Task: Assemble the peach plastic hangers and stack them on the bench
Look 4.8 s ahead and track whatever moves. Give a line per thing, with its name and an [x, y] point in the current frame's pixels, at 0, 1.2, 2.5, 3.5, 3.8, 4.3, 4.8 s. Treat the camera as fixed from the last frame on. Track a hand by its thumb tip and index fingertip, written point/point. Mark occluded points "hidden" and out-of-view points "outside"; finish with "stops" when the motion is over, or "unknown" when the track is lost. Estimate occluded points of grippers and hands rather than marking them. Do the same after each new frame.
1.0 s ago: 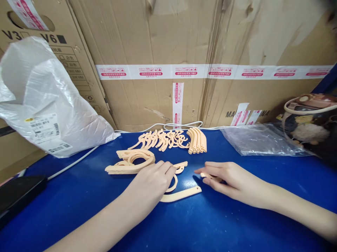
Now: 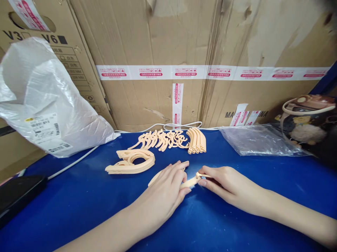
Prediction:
peach folding plastic hanger: [184, 182] [186, 182] [187, 184] [177, 190] [178, 192] [177, 207] [179, 207]
short peach hanger end piece: [203, 175] [202, 176] [207, 186] [215, 188] [204, 181] [194, 212] [193, 212]
left hand: [187, 186]/[187, 185] [187, 187]/[190, 185] [186, 192]/[187, 193] [179, 186]/[187, 183] [177, 187]/[190, 167] [178, 185]/[184, 170] [180, 180]/[183, 172]
right hand: [199, 182]/[201, 187] [196, 180]/[199, 187] [202, 187]/[196, 179] [211, 196]/[208, 196] [210, 195]/[204, 199] [212, 244]/[208, 237] [232, 236]/[203, 239]

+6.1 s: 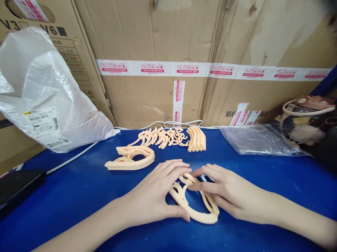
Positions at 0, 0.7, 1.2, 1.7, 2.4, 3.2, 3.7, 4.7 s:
peach folding plastic hanger: [195, 200] [187, 187] [189, 184] [188, 184] [129, 146] [136, 152] [135, 153] [132, 154]
left hand: [193, 223]/[194, 176] [197, 219]/[190, 168] [195, 217]/[191, 162] [189, 206]/[190, 164] [135, 149]/[133, 133] [139, 159]/[138, 144] [138, 163]/[140, 144] [120, 147]/[123, 146]
right hand: [209, 192]/[189, 190] [203, 185]/[212, 191] [204, 181]/[210, 188] [204, 181]/[208, 189] [205, 204]/[187, 176] stops

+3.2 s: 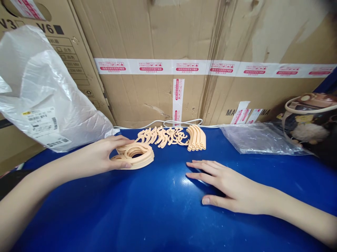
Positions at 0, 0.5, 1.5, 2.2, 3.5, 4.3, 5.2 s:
long curved peach hanger arm: hidden hidden hidden hidden hidden [203, 136] [191, 185]
long curved peach hanger arm: hidden hidden hidden hidden hidden [200, 136] [191, 190]
left hand: [137, 158]/[136, 144] [136, 163]/[138, 144] [119, 146]/[122, 146] [122, 146]/[124, 145] [175, 196]/[183, 172] [174, 197]/[181, 172] [182, 190]/[182, 189]

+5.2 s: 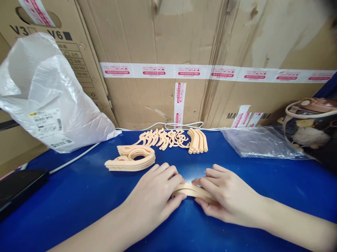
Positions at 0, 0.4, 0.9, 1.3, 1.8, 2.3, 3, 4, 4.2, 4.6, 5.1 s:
long curved peach hanger arm: [193, 188] [195, 191] [197, 196] stops
long curved peach hanger arm: [193, 193] [194, 197] [199, 203] stops
peach plastic hanger hook: hidden hidden hidden [179, 133] [194, 171] [203, 175] [204, 176] [207, 178] stops
pair of short peach hanger end pieces: hidden hidden hidden hidden [141, 141] [141, 140] [141, 139] [184, 174] [186, 169] [179, 165] [180, 176]
left hand: [184, 193]/[184, 192] [178, 200]/[179, 197] [180, 201]/[177, 199] [187, 200]/[179, 187] [151, 134]/[140, 137] unknown
right hand: [198, 197]/[198, 193] [196, 201]/[207, 192] [181, 136]/[186, 137] [177, 134]/[182, 138] [201, 178]/[205, 182] [208, 185]/[212, 188] [210, 182]/[215, 188] [192, 164]/[186, 157] [187, 162]/[187, 157] [188, 159]/[189, 159] [185, 168]/[183, 169]

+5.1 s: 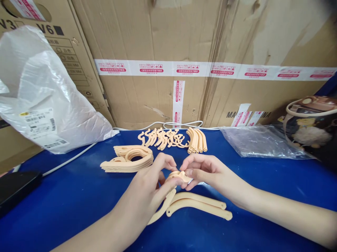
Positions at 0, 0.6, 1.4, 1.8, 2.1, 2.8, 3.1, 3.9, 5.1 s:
long curved peach hanger arm: [196, 197] [196, 197] [196, 197] [196, 197] [196, 197] [196, 197] [196, 197] [196, 198] [172, 187]
long curved peach hanger arm: [199, 205] [199, 205] [199, 205] [199, 205] [199, 205] [199, 205] [199, 205] [198, 206] [196, 196]
peach plastic hanger hook: [206, 180] [206, 180] [206, 180] [206, 180] [206, 180] [206, 180] [205, 180] [214, 175] [192, 166]
pair of short peach hanger end pieces: [177, 179] [176, 170] [177, 166] [177, 166] [177, 165] [175, 169] stops
left hand: [179, 175]/[175, 171] [181, 176]/[182, 177] [172, 175]/[175, 169] [176, 184]/[176, 173] [178, 185]/[176, 171] [173, 181]/[179, 182] [174, 186]/[185, 187] [177, 213]/[171, 215] [177, 199]/[170, 201]
right hand: [183, 170]/[181, 171] [190, 160]/[191, 161] [183, 164]/[183, 163] [185, 164]/[187, 164] [183, 163]/[183, 161] [212, 160]/[211, 164] [211, 164]/[201, 161] [210, 167]/[206, 168] [187, 181]/[189, 171]

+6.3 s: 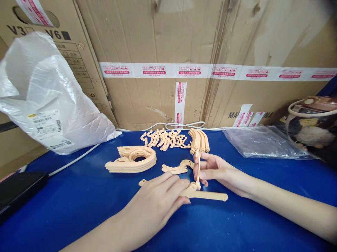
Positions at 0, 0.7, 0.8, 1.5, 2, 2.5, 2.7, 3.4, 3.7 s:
long curved peach hanger arm: [185, 191] [181, 192] [182, 192] [184, 190] [184, 190] [185, 190] [184, 189] [172, 175] [167, 197]
long curved peach hanger arm: [203, 195] [203, 195] [203, 195] [203, 195] [203, 195] [203, 195] [203, 195] [197, 200] [203, 193]
peach plastic hanger hook: [199, 166] [199, 167] [199, 166] [198, 166] [199, 166] [199, 167] [200, 167] [186, 155] [180, 157]
left hand: [190, 196]/[189, 189] [186, 197]/[189, 184] [185, 197]/[189, 183] [186, 194]/[187, 183] [187, 196]/[188, 185] [187, 197]/[186, 186] [186, 193]/[186, 185] [188, 177]/[191, 170] [182, 169]/[191, 175]
right hand: [197, 177]/[197, 165] [196, 174]/[190, 158] [196, 174]/[188, 155] [193, 176]/[186, 150] [194, 174]/[186, 149] [193, 174]/[186, 153] [194, 175]/[189, 158] [201, 197]/[196, 202] [208, 191]/[203, 201]

